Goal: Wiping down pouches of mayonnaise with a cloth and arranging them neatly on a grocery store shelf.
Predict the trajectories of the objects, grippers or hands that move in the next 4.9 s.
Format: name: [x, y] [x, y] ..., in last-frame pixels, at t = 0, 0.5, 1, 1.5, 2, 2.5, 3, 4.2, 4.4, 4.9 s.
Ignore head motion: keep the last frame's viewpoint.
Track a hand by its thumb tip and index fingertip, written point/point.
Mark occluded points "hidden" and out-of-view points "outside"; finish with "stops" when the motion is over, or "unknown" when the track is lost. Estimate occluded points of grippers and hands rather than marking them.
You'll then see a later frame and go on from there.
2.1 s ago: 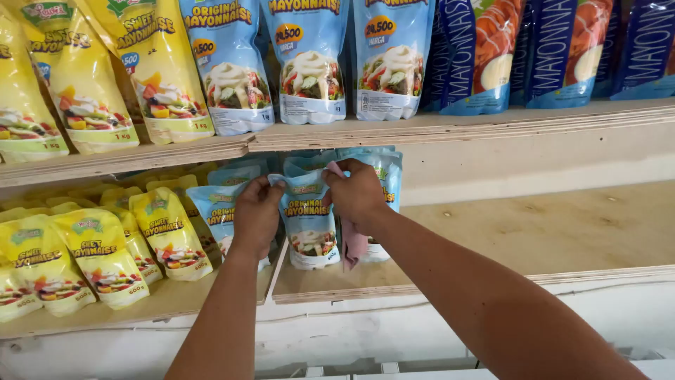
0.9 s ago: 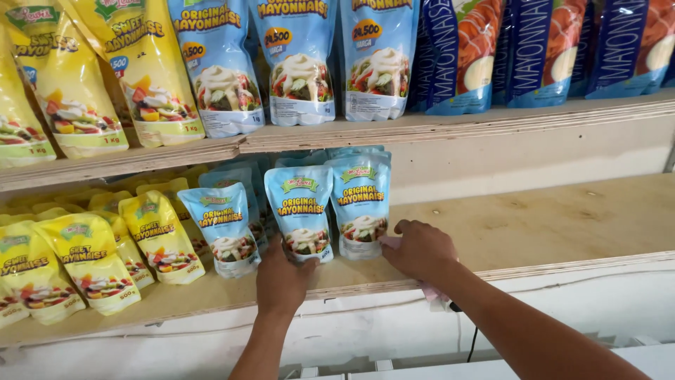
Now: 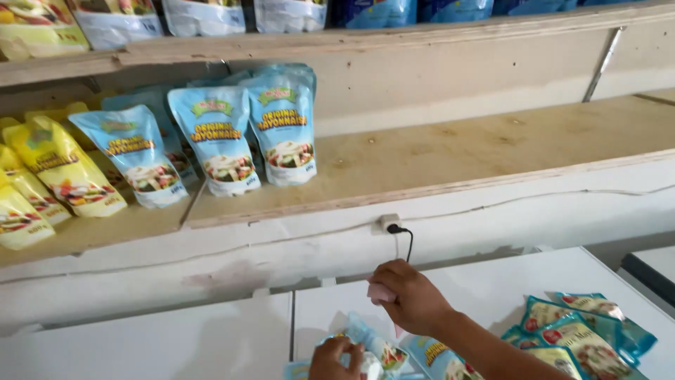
pink cloth: [383, 297] [458, 359] [451, 376] outside [527, 365] outside outside outside stops
light blue mayonnaise pouch: [438, 361] [438, 361] [444, 348] [475, 370] outside outside outside outside stops
left hand: [360, 347]/[351, 344] outside outside [430, 375]/[451, 368] outside outside outside/[478, 379] [486, 372]/[498, 378] stops
right hand: [382, 298]/[368, 280] outside/[451, 361] outside/[449, 363] outside/[467, 379] [542, 354]/[527, 337] outside outside outside outside outside

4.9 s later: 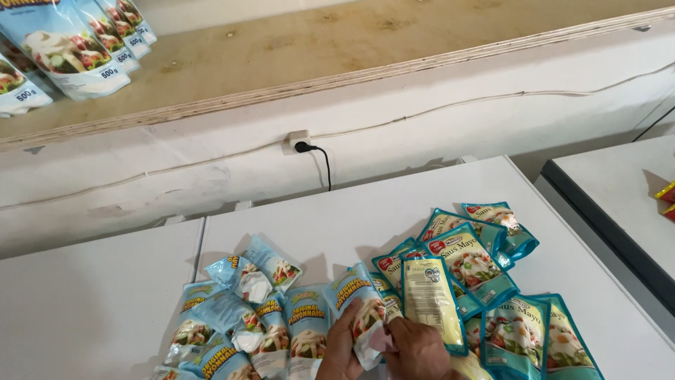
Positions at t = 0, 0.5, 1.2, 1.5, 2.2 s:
light blue mayonnaise pouch: [360, 315] [357, 307] [374, 304] [371, 305] [366, 304]
left hand: [355, 300]/[370, 303] [354, 294]/[363, 294] [372, 347]/[374, 321] [357, 335]/[359, 326] [363, 345]/[354, 346]
right hand: [389, 343]/[389, 330] [394, 352]/[398, 322] [399, 352]/[395, 324] [394, 346]/[393, 328] [375, 345]/[384, 322]

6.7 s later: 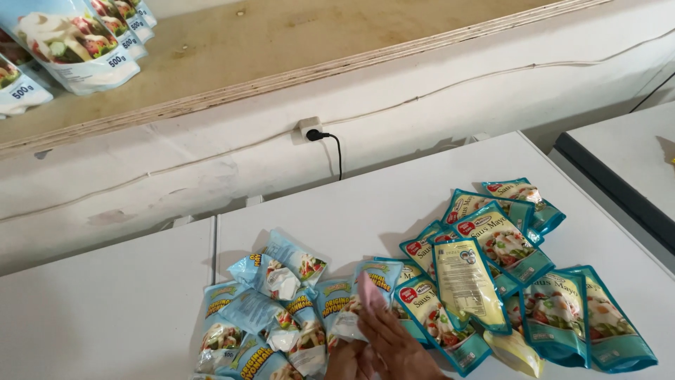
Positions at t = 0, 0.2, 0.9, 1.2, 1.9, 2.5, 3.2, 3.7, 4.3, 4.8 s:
pink cloth: [369, 294] [335, 322] [359, 279] [335, 302] [393, 270] [333, 310] [358, 271] [385, 247] [354, 290] [377, 300]
light blue mayonnaise pouch: [374, 290] [361, 298] [344, 314] [341, 286] [360, 317] [361, 315] [349, 334] [351, 328] [346, 328] [343, 333]
left hand: [352, 354]/[369, 333] [340, 323]/[351, 307] [343, 337]/[338, 309] [330, 365]/[329, 326] [327, 350]/[329, 331] [326, 351]/[320, 340] [324, 356]/[323, 352] [325, 356]/[317, 356] [314, 345]/[315, 342] [307, 337]/[304, 322]
right hand: [367, 351]/[359, 325] [374, 351]/[359, 325] [370, 284]/[365, 263] [348, 347]/[335, 327] [413, 242]/[396, 223] [337, 363]/[328, 337] [364, 301]/[349, 278] [382, 285]/[381, 262] [390, 275]/[391, 248] [374, 327]/[370, 305]

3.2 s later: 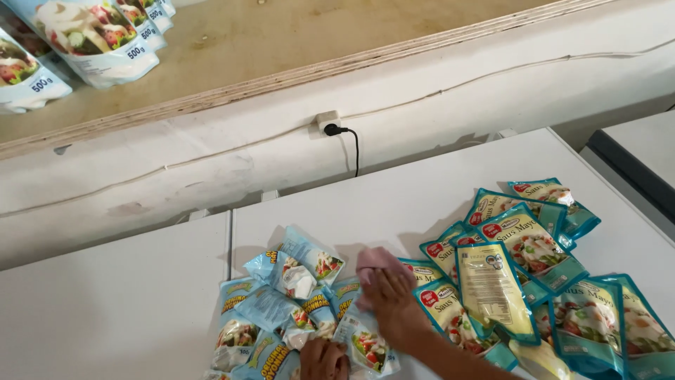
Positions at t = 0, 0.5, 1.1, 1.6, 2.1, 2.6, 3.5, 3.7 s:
pink cloth: [378, 269] [407, 246] [374, 289] [398, 299] [334, 329] [334, 321] [366, 290] [378, 286]
left hand: [341, 353]/[340, 350] [342, 353]/[334, 354] [331, 342]/[333, 339] [324, 334]/[321, 319] [342, 339]/[328, 321] [351, 342]/[330, 317] [353, 340]/[331, 318] [350, 343]/[337, 321]
right hand: [383, 300]/[368, 276] [404, 284]/[402, 261] [412, 275]/[413, 246] [395, 327]/[390, 304] [351, 338]/[361, 303] [337, 359]/[331, 339] [382, 303]/[385, 283] [403, 286]/[403, 286]

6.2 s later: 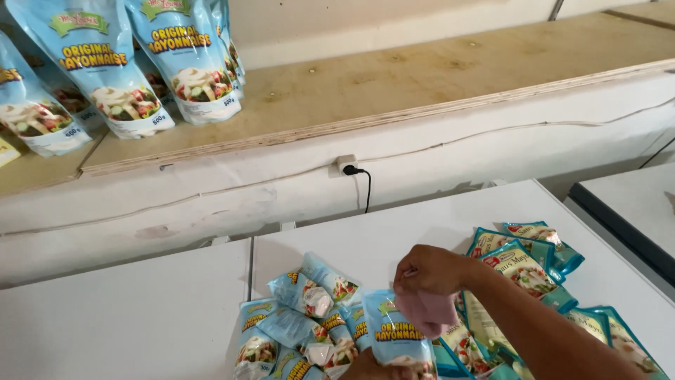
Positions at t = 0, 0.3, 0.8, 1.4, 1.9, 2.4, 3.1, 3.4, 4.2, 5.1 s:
pink cloth: [426, 307] [403, 295] [363, 131] [309, 5] hidden hidden hidden hidden [298, 71] [298, 82]
light blue mayonnaise pouch: [401, 338] [384, 328] [328, 164] [267, 18] [266, 12] [253, 23] [244, 24] [237, 17] [250, 25] [250, 26]
left hand: [401, 366]/[408, 349] [400, 358]/[395, 327] [359, 218]/[350, 193] [309, 96]/[287, 75] [298, 76]/[259, 51] [309, 98]/[278, 95] [309, 98]/[279, 91] [310, 100]/[282, 95] stops
right hand: [400, 290]/[400, 290] [381, 274]/[384, 274] [354, 116]/[349, 109] outside outside outside outside outside [279, 39]/[282, 46] [263, 62]/[273, 51]

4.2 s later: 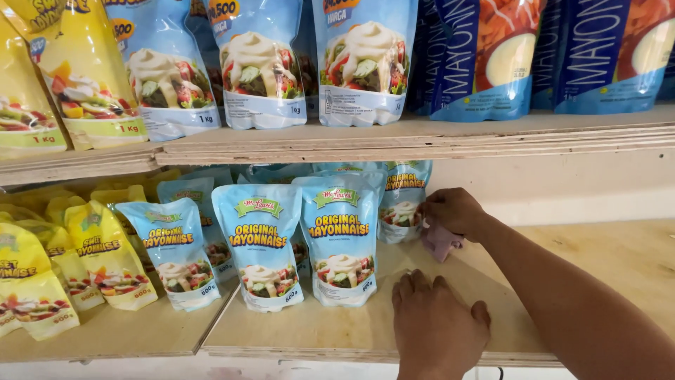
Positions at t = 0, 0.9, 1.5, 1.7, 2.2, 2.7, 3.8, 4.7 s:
pink cloth: [440, 241] [436, 249] [443, 252] [443, 244] [516, 362] hidden outside outside
left hand: [479, 306]/[438, 291] [479, 308]/[438, 293] [476, 303]/[441, 293] [459, 288]/[445, 294] [471, 297]/[463, 309] outside outside outside
right hand: [424, 207]/[423, 211] [400, 226]/[409, 212] [431, 240]/[432, 236] [449, 253]/[450, 251] [526, 375]/[506, 357] outside outside outside

